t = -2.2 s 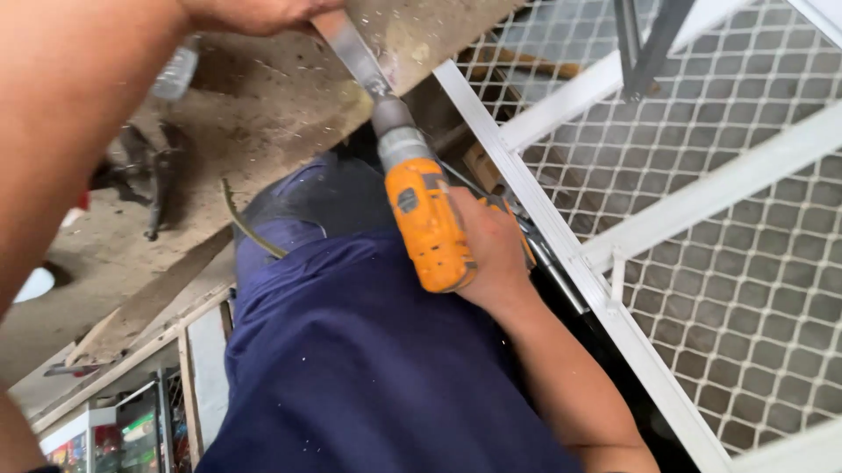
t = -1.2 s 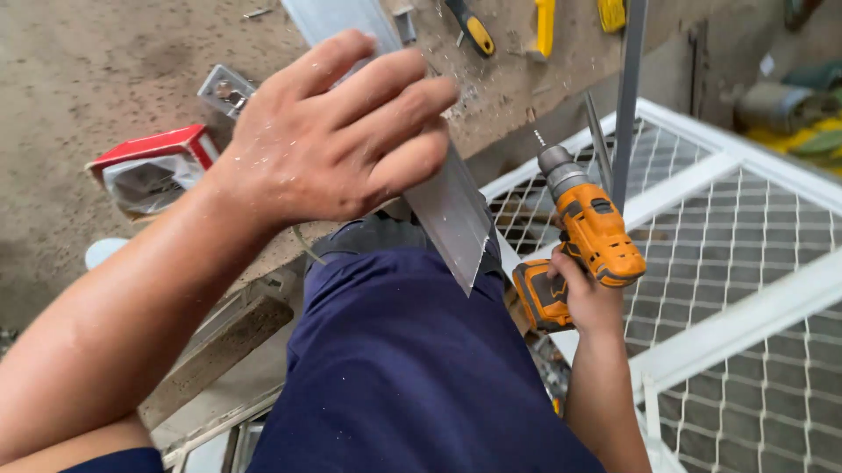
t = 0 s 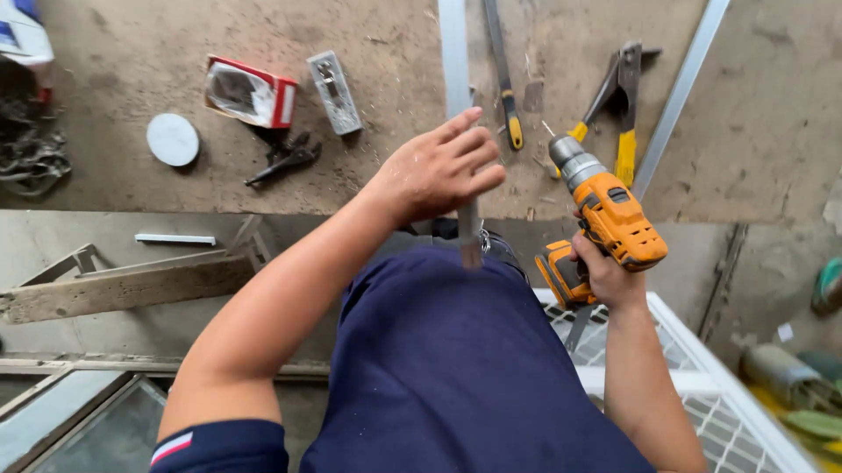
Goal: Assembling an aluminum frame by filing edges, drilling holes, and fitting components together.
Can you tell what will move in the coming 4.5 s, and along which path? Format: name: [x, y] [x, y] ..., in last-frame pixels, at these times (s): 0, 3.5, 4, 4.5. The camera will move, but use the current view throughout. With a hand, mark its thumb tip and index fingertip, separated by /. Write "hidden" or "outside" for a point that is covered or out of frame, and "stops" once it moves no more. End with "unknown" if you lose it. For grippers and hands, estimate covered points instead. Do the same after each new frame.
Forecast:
orange cordless drill: [603, 217] [453, 279] [444, 264] [440, 252]
long aluminum profile with mitered end: [457, 92] hidden hidden [449, 194]
right hand: [576, 232]/[573, 218] [433, 284]/[433, 298] [427, 273]/[429, 278] [432, 273]/[441, 260]

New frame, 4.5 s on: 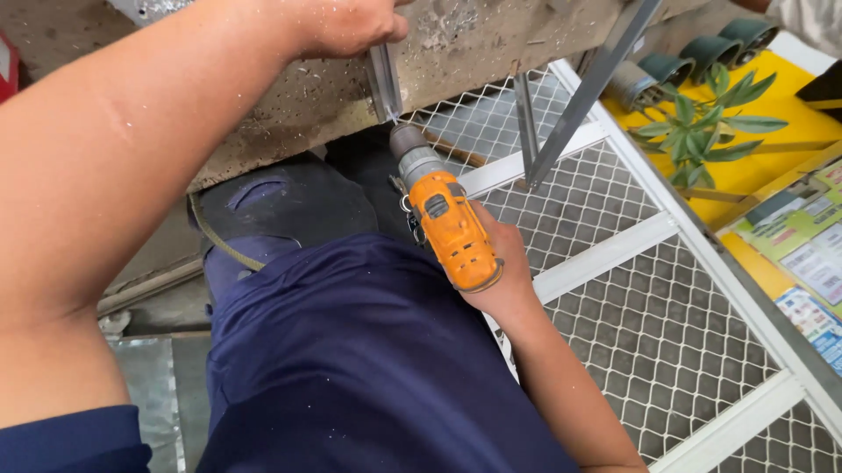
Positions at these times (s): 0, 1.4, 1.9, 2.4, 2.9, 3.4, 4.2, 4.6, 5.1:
orange cordless drill: [442, 214] [666, 124] outside outside outside stops
long aluminum profile with mitered end: [383, 72] outside outside outside outside outside outside outside outside
flat file with yellow and black handle: hidden outside outside outside outside outside [527, 290] [544, 319] [531, 324]
left hand: [348, 36]/[368, 38] [361, 86]/[419, 31] [372, 202]/[352, 198] [392, 199]/[365, 194] [406, 105]/[371, 106] [347, 225]/[364, 166] outside [511, 24]/[539, 55] outside
right hand: [443, 246]/[446, 222] [583, 145]/[587, 144] outside outside outside [540, 8]/outside [494, 305]/[508, 287] [492, 306]/[508, 281] [507, 348]/[513, 333]

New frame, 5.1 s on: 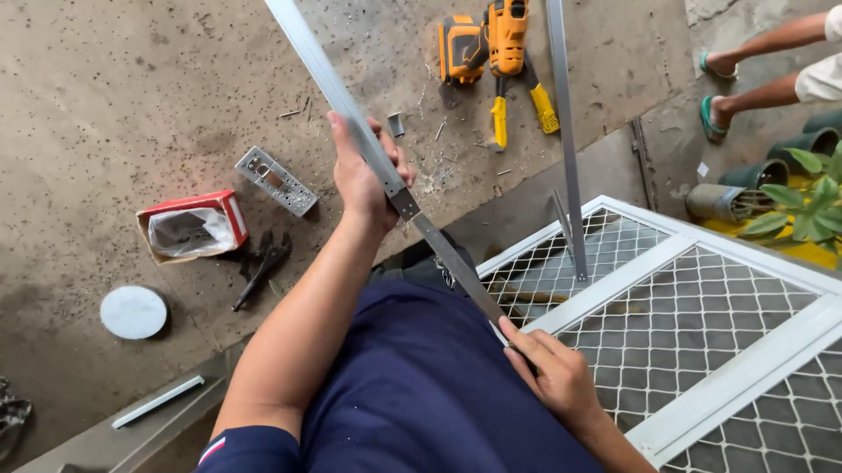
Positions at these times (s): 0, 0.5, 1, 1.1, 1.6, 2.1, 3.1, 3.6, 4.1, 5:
long aluminum profile with mitered end: [335, 95] [348, 94] [339, 77] [323, 84] [315, 94] [332, 91] [413, 153] [410, 175] [409, 174] [407, 164]
flat file with yellow and black handle: [463, 273] [450, 233] [463, 242] [471, 252] [444, 126] [440, 141] stops
small aluminum corner bracket: [396, 125] [396, 125] [396, 125] [396, 125] [396, 125] [394, 121] [525, 290] [498, 312] [494, 307] [491, 289]
left hand: [326, 118]/[376, 126] [358, 130]/[403, 139] [371, 119]/[389, 129] [364, 122]/[365, 129] [366, 193]/[354, 215] [421, 212]/[382, 212] [442, 177]/[462, 172] [436, 197]/[455, 190] [431, 193]/[448, 189] [439, 193]/[447, 188]
right hand: [510, 351]/[500, 326] [459, 267]/[450, 238] [500, 303]/[491, 274] [514, 303]/[507, 276] [461, 184]/[463, 157] [397, 128]/[392, 116] [522, 315]/[556, 298] [485, 339]/[531, 318] [476, 332]/[520, 310] [509, 302]/[503, 290]

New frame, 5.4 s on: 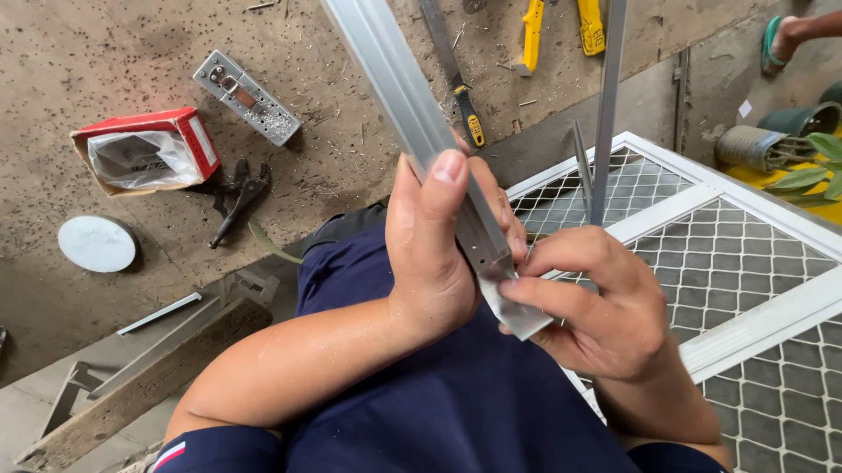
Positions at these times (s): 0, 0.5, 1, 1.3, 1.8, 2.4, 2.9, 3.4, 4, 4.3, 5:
long aluminum profile with mitered end: [414, 118] [424, 122] [412, 118] [394, 106] [393, 67] [285, 7] outside outside [291, 81] [291, 81] hidden
small aluminum corner bracket: [517, 307] [521, 352] [501, 360] [485, 357] [583, 286] [546, 116] [514, 70] [464, 102] [363, 404] [360, 452] outside
left hand: [456, 155]/[471, 175] [468, 166]/[461, 166] [449, 159]/[447, 173] [431, 161]/[433, 185] [453, 156]/[450, 142] [379, 142]/[343, 117] [378, 155]/[352, 164] [411, 194]/[402, 197] [343, 371]/[345, 366] [341, 430]/[347, 427] outside
right hand: [504, 318]/[506, 286] [506, 340]/[502, 318] [493, 355]/[478, 330] [478, 357]/[465, 330] [609, 319]/[595, 282] [532, 118]/[534, 124] [507, 82]/[515, 61] [474, 105]/[476, 101] [372, 419]/[356, 430] [360, 467]/[353, 472] outside

